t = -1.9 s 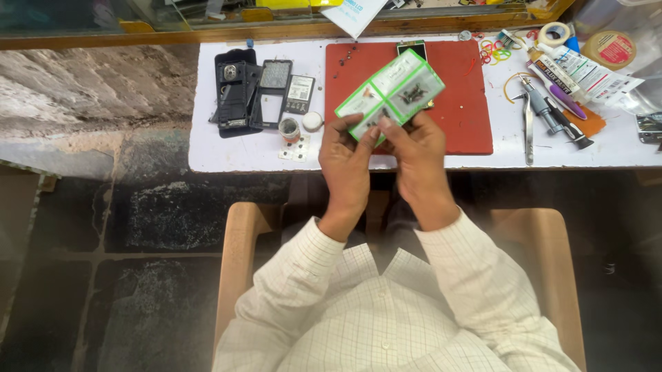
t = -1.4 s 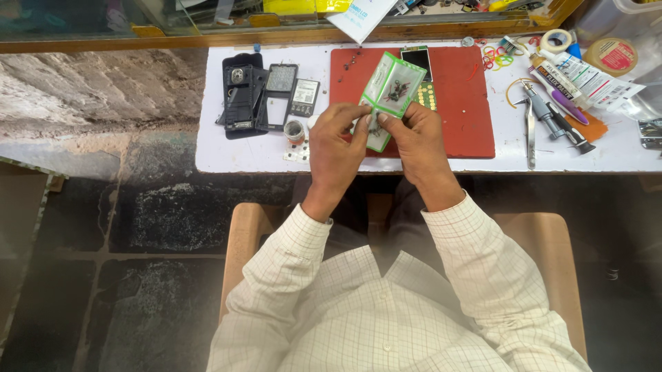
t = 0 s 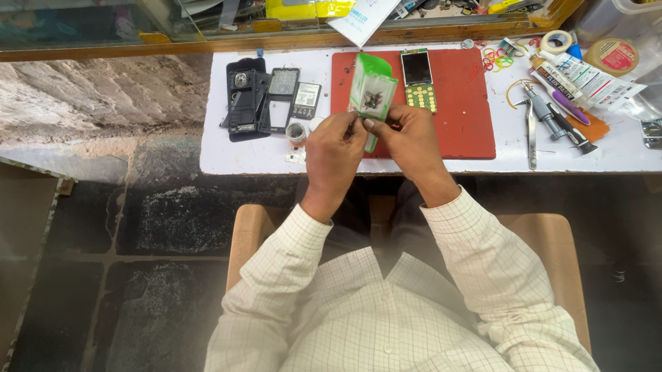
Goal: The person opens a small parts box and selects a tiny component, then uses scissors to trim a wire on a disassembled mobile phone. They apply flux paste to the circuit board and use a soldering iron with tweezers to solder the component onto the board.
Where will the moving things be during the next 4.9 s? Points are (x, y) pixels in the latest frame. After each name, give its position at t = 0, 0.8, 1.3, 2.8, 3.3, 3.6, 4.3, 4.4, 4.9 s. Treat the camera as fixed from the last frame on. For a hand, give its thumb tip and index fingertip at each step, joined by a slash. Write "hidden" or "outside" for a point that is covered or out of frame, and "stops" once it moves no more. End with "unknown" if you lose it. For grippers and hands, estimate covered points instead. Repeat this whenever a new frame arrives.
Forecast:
green and white plastic parts box: (372, 100) (392, 100) (390, 97) (544, 54) stops
tiny component with thin wire leads: hidden hidden hidden hidden (379, 4) (386, 2) (399, 13) (399, 17) (397, 39)
left hand: (361, 119)/(356, 113) (379, 117)/(378, 109) (377, 118)/(373, 111) (399, 20)/(398, 20) outside outside (397, 10)/(395, 13) (396, 14)/(394, 18) (391, 36)/(392, 45)
right hand: (366, 122)/(363, 116) (392, 110)/(382, 107) (382, 115)/(377, 114) (419, 34)/(411, 30) (388, 3)/(383, 11) (392, 2)/(388, 6) (401, 15)/(397, 23) (402, 19)/(398, 26) (403, 38)/(401, 47)

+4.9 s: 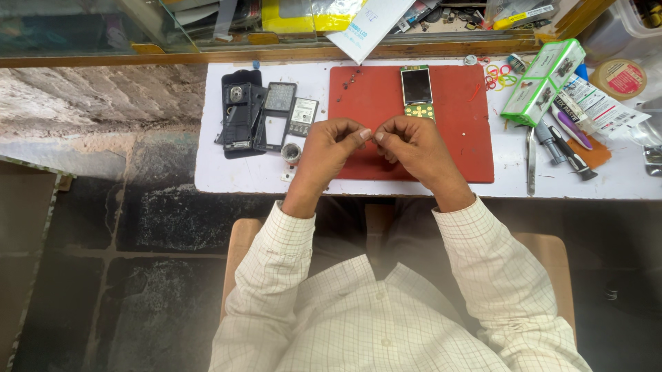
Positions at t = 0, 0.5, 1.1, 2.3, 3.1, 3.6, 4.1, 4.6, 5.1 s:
tiny component with thin wire leads: (373, 134) (371, 147) (383, 185) (385, 199) hidden hidden hidden hidden (390, 205)
left hand: (367, 132)/(368, 138) (366, 145)/(365, 149) (380, 184)/(378, 188) (384, 198)/(381, 200) (384, 200)/(374, 204) (380, 198)/(374, 204) (376, 194)/(372, 201) (380, 191)/(378, 198) (388, 200)/(386, 208)
right hand: (379, 134)/(377, 141) (376, 150)/(374, 152) (387, 185)/(387, 188) (389, 199)/(387, 201) (388, 202)/(389, 204) (389, 202)/(389, 204) (441, 191)/(437, 194) (493, 191)/(496, 191) (395, 205)/(392, 207)

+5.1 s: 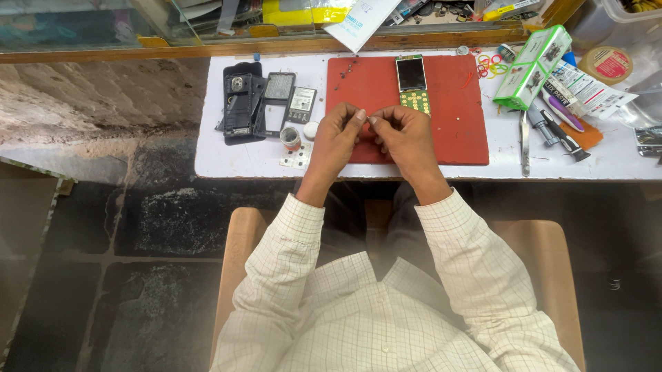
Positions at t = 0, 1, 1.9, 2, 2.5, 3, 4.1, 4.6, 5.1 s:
tiny component with thin wire leads: (367, 117) hidden hidden hidden (381, 28) outside (419, 18) (422, 11) (421, 11)
phone circuit board with screen and keypad contacts: (413, 88) (413, 88) (415, 72) (413, 61) (395, 24) outside outside stops
left hand: (365, 109)/(364, 121) (369, 108)/(367, 115) (397, 83)/(396, 87) (397, 71)/(396, 74) (378, 29)/(376, 32) outside (414, 26)/(420, 13) (420, 14)/(417, 4) (418, 14)/(416, 6)
right hand: (373, 117)/(370, 121) (383, 116)/(380, 120) (431, 86)/(436, 67) (424, 76)/(431, 56) (406, 31)/(410, 15) outside (427, 15)/(423, 10) (428, 6)/outside (426, 8)/outside

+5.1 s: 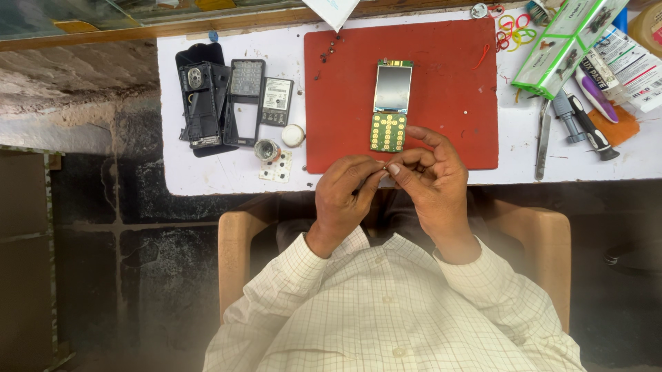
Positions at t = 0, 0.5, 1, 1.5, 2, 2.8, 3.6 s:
right hand: (394, 165)/(405, 130) (399, 158)/(408, 125) (398, 158)/(409, 123) (393, 154)/(410, 115) (390, 154)/(410, 115) (412, 152)/(424, 122) (520, 148)/(541, 134)

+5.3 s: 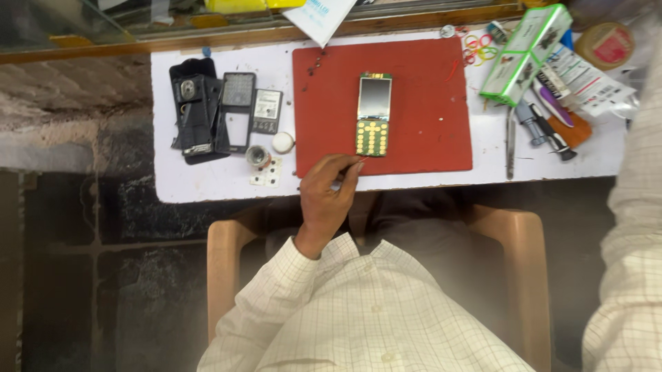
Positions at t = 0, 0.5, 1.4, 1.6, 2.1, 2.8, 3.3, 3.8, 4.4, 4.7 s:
phone circuit board with screen and keypad contacts: (373, 115) (373, 115) (373, 115) (376, 112) (394, 115) (390, 130) stops
yellow-handled scissors: hidden hidden (486, 75) (445, 90) (454, 94) stops
left hand: (360, 163)/(357, 157) (360, 158)/(357, 154) (391, 136)/(387, 130) (396, 143)/(392, 138) (371, 155)/(368, 149) (336, 149)/(334, 146) stops

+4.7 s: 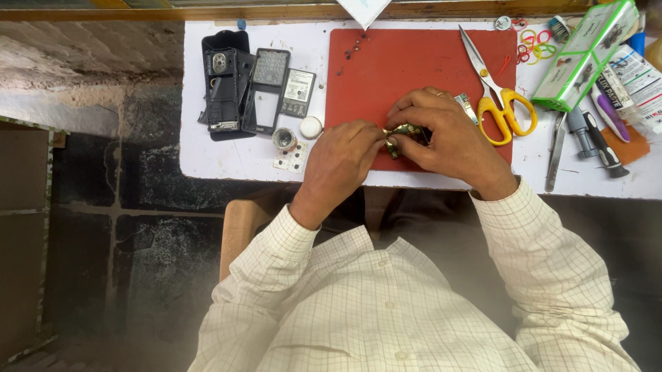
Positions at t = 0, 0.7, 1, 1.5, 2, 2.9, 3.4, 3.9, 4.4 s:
phone circuit board with screen and keypad contacts: (426, 126) (446, 141) (469, 137) (470, 134) (470, 135) (466, 137) (469, 138) (472, 141) (475, 138)
left hand: (380, 141)/(380, 134) (406, 163)/(398, 136) (421, 146)/(423, 123) (413, 133)/(415, 134) (412, 135)/(418, 131) (413, 137)/(416, 137) (418, 139)/(421, 139) (421, 139)/(424, 141) (425, 135)/(429, 140)
right hand: (395, 143)/(393, 133) (428, 135)/(433, 132) (439, 144)/(443, 137) (437, 140)/(441, 132) (437, 140)/(443, 134) (437, 157)/(440, 135) (452, 158)/(458, 133) (454, 160)/(459, 137) (452, 162)/(450, 145)

